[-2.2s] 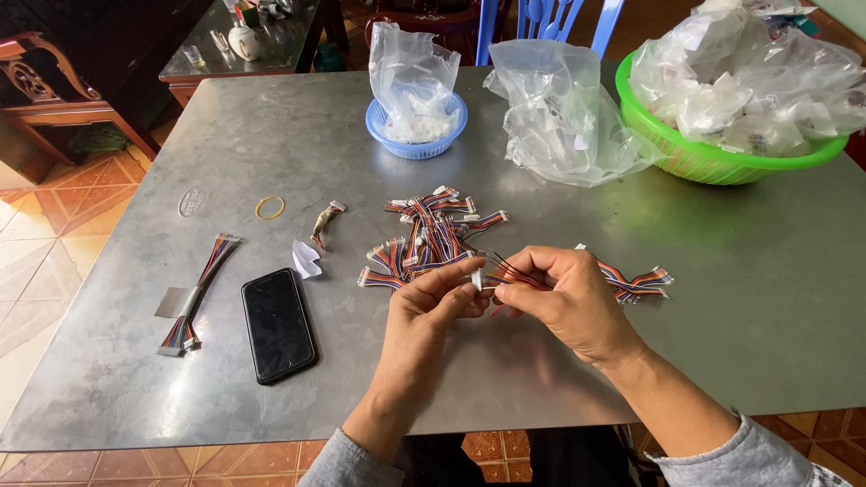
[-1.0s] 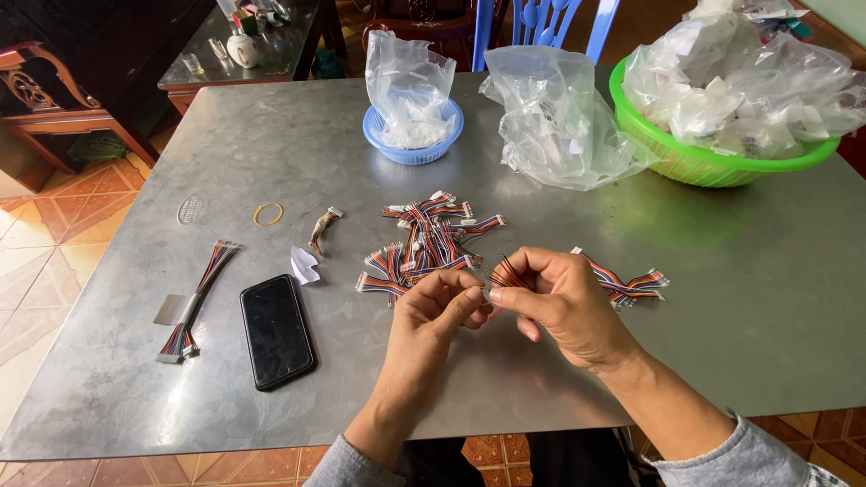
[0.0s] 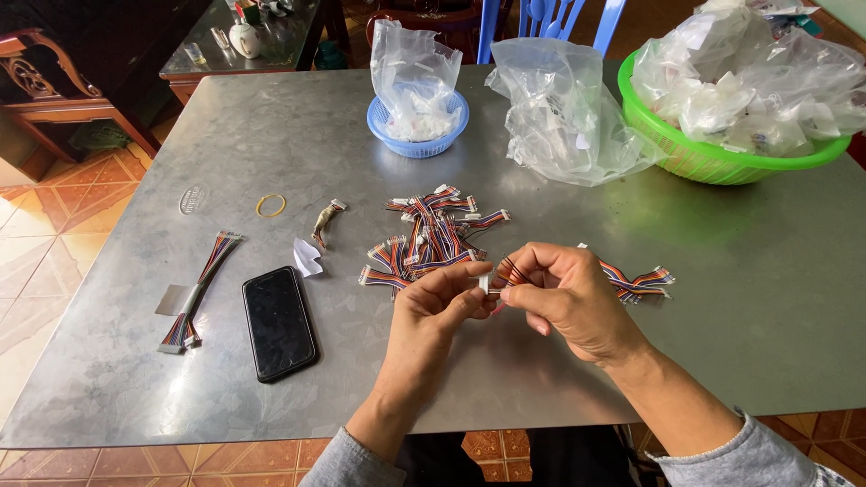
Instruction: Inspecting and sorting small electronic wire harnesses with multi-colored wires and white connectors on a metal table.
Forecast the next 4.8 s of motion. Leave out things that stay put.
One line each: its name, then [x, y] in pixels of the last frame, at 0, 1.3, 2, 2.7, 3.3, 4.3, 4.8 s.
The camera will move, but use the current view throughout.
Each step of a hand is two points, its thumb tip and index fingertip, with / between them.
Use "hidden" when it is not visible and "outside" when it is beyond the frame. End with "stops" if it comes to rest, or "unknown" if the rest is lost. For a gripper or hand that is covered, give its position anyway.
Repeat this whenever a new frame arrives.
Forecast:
left hand: [482, 291]/[488, 266] [480, 292]/[486, 264] [484, 284]/[489, 284] [483, 293]/[488, 265] [483, 293]/[487, 263] [484, 286]/[486, 286] [483, 296]/[488, 269]

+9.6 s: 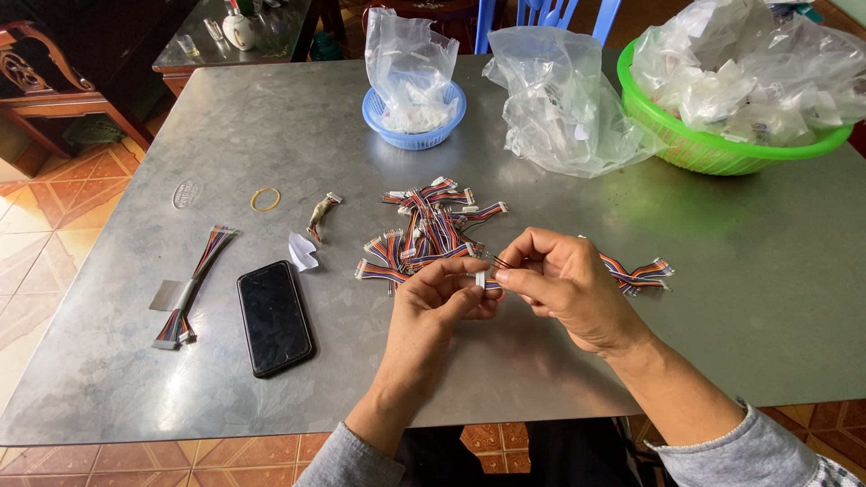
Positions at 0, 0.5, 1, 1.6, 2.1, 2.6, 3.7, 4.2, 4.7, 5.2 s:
right hand: [497, 280]/[502, 279] [494, 287]/[504, 284] [508, 283]/[514, 283] [505, 288]/[516, 288] [503, 281]/[515, 284] [495, 285]/[504, 283] [510, 280]/[521, 288] [505, 278]/[516, 289] [501, 281]/[510, 285] [497, 281]/[503, 287]

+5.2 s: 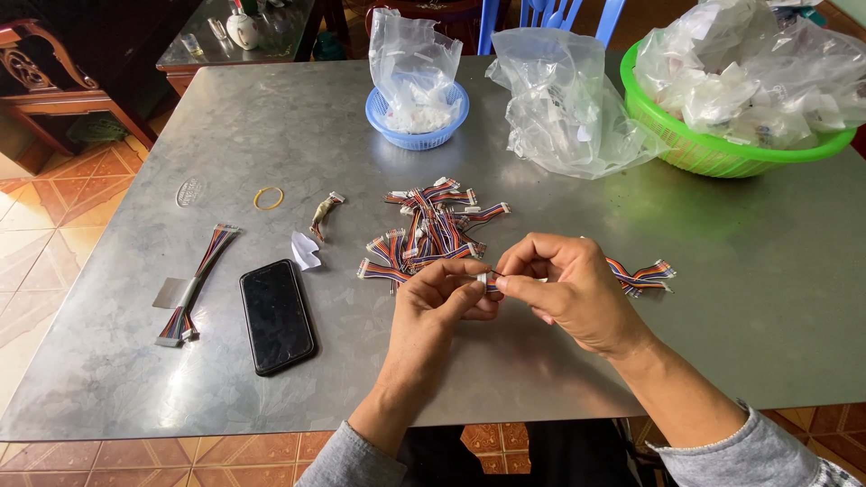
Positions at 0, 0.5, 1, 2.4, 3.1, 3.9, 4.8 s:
multi-colored wire harness with white connectors: [495, 284] [497, 288] [500, 284] [496, 282] [579, 267] [627, 273] [627, 273]
multi-colored wire harness with white connectors: [387, 273] [387, 273] [387, 273] [387, 273] [396, 274] [437, 288] [491, 260]
left hand: [481, 283]/[488, 272] [482, 277]/[491, 280] [481, 282]/[494, 265] [482, 283]/[490, 267] [395, 283]/[380, 237] [459, 300]/[431, 332] [489, 285]/[483, 294]
right hand: [499, 282]/[505, 288] [497, 285]/[508, 290] [508, 282]/[518, 289] [501, 281]/[510, 287] [560, 266]/[570, 279] [508, 275]/[489, 254] [484, 276]/[479, 278]

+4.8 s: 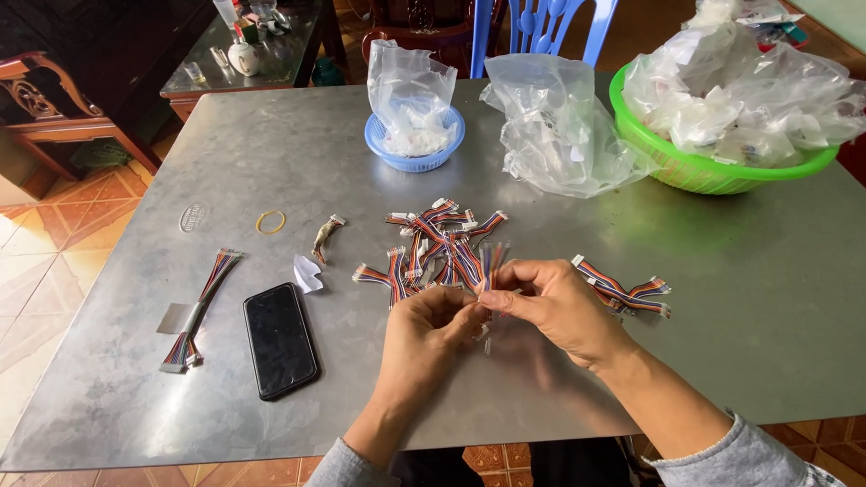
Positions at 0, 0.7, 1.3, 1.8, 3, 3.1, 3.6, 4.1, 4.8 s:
multi-colored wire harness with white connectors: [487, 281] [492, 298] [499, 298] [507, 297] [520, 282] [520, 286] [513, 305] [500, 291] [494, 291]
small white connector housing: [487, 346] [487, 346] [487, 346] [487, 346] [487, 346] [472, 348] [453, 294] [460, 298] [460, 292]
left hand: [486, 306]/[481, 315] [494, 324]/[493, 330] [495, 322]/[498, 326] [509, 330]/[507, 332] [496, 357]/[473, 348] [484, 348]/[476, 343] [460, 295]/[461, 284] [468, 294]/[469, 287] [464, 290]/[470, 274]
right hand: [482, 297]/[477, 299] [480, 297]/[487, 300] [488, 286]/[495, 287] [508, 264]/[509, 277] [500, 270]/[495, 270] [495, 270]/[496, 284] [481, 297]/[487, 291] [480, 298]/[485, 294] [489, 305]/[495, 305]

